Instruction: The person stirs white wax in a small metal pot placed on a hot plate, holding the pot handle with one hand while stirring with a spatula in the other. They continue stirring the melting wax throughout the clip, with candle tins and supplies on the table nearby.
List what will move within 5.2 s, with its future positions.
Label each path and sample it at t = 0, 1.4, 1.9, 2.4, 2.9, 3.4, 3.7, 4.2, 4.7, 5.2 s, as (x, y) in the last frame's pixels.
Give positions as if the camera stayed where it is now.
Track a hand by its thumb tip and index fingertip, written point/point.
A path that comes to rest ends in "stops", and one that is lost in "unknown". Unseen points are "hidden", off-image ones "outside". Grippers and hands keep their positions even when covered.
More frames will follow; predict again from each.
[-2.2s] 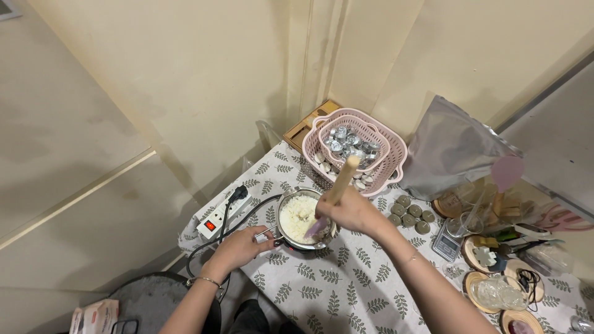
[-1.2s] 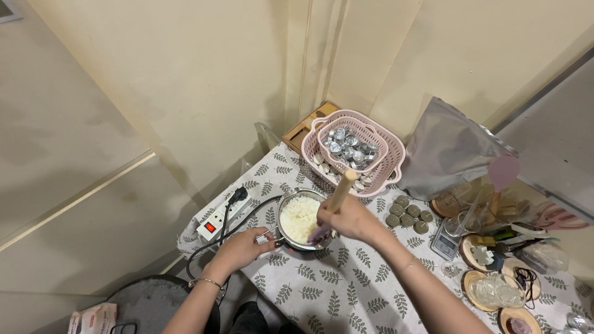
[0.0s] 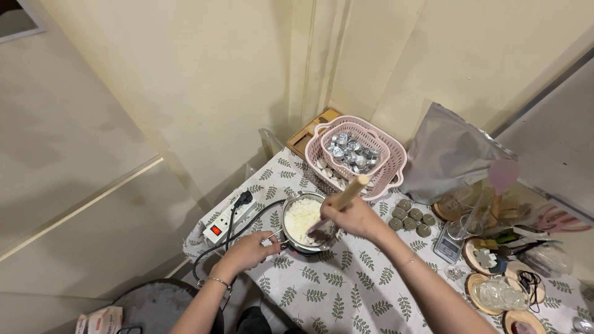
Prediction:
pink spatula with wooden handle: (338, 205) (340, 196) (340, 194) (342, 195) (339, 197) (345, 206) (340, 214) (331, 219) (340, 206) (359, 209)
left hand: (280, 249)/(275, 249) (283, 247)/(269, 252) (283, 246)/(268, 253) (283, 247)/(267, 254) (281, 247)/(266, 254) (278, 246)/(264, 251) (273, 245)/(259, 248) (266, 243)/(257, 247) (270, 244)/(258, 249) (271, 246)/(257, 251)
right hand: (323, 209)/(325, 219) (325, 196)/(325, 205) (323, 198)/(323, 204) (330, 195)/(327, 200) (323, 199)/(322, 207) (330, 206)/(328, 213) (326, 211)/(323, 213) (318, 217)/(325, 221) (323, 205)/(328, 212) (341, 205)/(342, 216)

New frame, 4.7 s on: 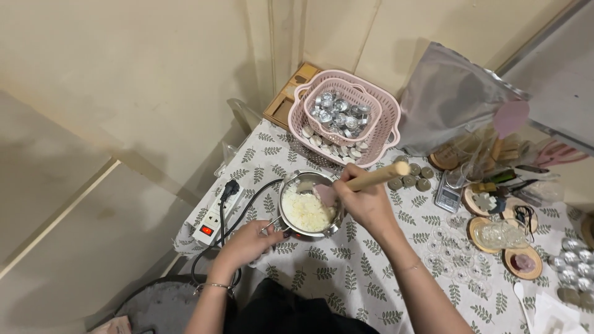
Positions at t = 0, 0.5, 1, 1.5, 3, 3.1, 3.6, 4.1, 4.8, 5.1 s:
pink spatula with wooden handle: (355, 185) (375, 183) (354, 198) (351, 197) (357, 193) (359, 190) (344, 198) (357, 185) (350, 187) (351, 186)
right hand: (336, 186)/(342, 192) (354, 182)/(357, 193) (336, 199)/(341, 203) (330, 200)/(335, 205) (335, 196)/(338, 201) (337, 195)/(337, 200) (328, 198)/(330, 204) (334, 191)/(336, 198) stops

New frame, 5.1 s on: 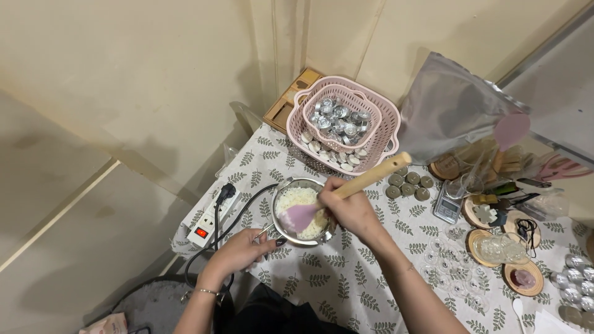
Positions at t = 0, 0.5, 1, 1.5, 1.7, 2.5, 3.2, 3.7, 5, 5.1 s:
pink spatula with wooden handle: (342, 193) (334, 199) (350, 190) (344, 194) (351, 188) (332, 198) (329, 188) (334, 184) (335, 188) (339, 184)
right hand: (321, 199)/(323, 206) (313, 206)/(315, 211) (330, 193)/(334, 199) (329, 192)/(334, 198) (329, 191)/(333, 197) (315, 196)/(327, 201) (317, 191)/(319, 193) stops

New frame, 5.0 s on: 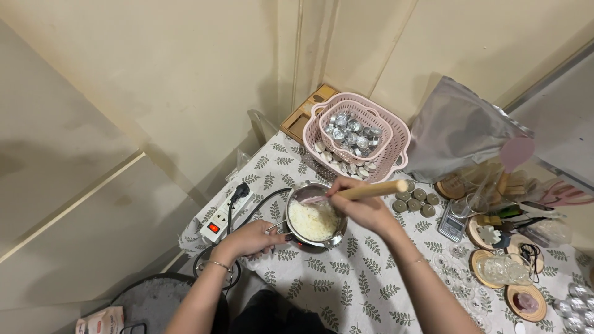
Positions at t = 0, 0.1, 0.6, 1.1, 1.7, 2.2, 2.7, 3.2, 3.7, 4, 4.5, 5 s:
pink spatula with wooden handle: (350, 194) (354, 191) (343, 193) (343, 197) (355, 195) (344, 200) (335, 193) (351, 202) (371, 208) (374, 213) (361, 221) (363, 216)
left hand: (286, 238)/(270, 244) (286, 240)/(269, 245) (286, 239)/(272, 246) (286, 239)/(269, 247) (284, 239)/(269, 247) (286, 237)/(271, 246) (286, 239)/(268, 247) (289, 240)/(274, 250) (292, 246)/(283, 258) stops
right hand: (331, 199)/(330, 200) (332, 198)/(330, 199) (328, 198)/(325, 199) (326, 199)/(324, 203) (333, 195)/(330, 198) (330, 199)/(327, 201) (319, 206)/(316, 203) (335, 208)/(339, 210) (352, 212)/(354, 214) (360, 205)/(362, 214) (355, 211)/(356, 219) (350, 211)/(357, 221)

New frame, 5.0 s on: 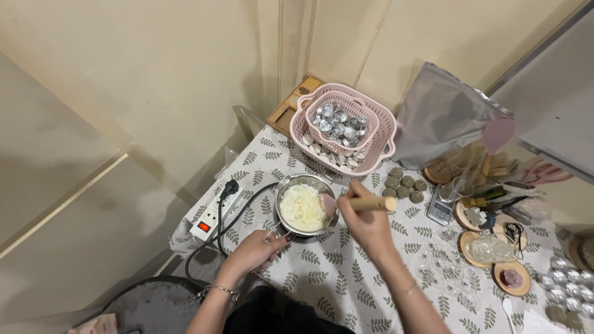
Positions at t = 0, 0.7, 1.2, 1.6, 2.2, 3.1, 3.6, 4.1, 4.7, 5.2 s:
pink spatula with wooden handle: (354, 204) (338, 220) (357, 216) (377, 208) (357, 208) (367, 215) (360, 211) (374, 221) (344, 221) (348, 212)
left hand: (288, 239)/(274, 252) (286, 238)/(273, 251) (284, 241)/(269, 251) (282, 246)/(271, 250) (280, 246)/(269, 248) stops
right hand: (341, 200)/(348, 209) (332, 209)/(334, 217) (340, 212)/(344, 219) (364, 201)/(364, 211) (343, 203)/(347, 211) (358, 204)/(357, 212) (343, 208)/(347, 217) (367, 209)/(366, 219) (334, 213)/(336, 222) (337, 209)/(338, 216)

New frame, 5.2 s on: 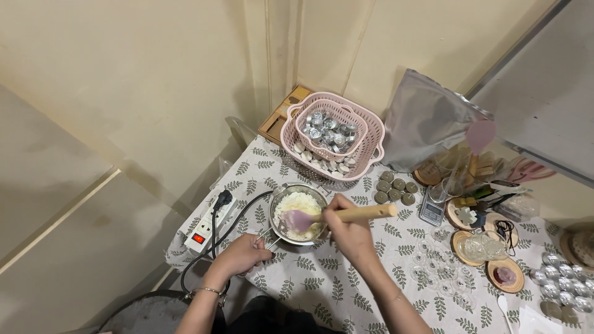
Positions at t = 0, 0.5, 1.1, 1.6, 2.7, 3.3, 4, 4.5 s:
pink spatula with wooden handle: (337, 216) (338, 215) (343, 203) (333, 203) (350, 206) (341, 207) (331, 203) (327, 208)
right hand: (326, 214)/(328, 220) (328, 209)/(329, 217) (332, 201)/(331, 209) (328, 199)/(328, 206) (338, 202)/(340, 210) (326, 207)/(330, 212) (318, 207)/(320, 212) (322, 203)/(324, 208)

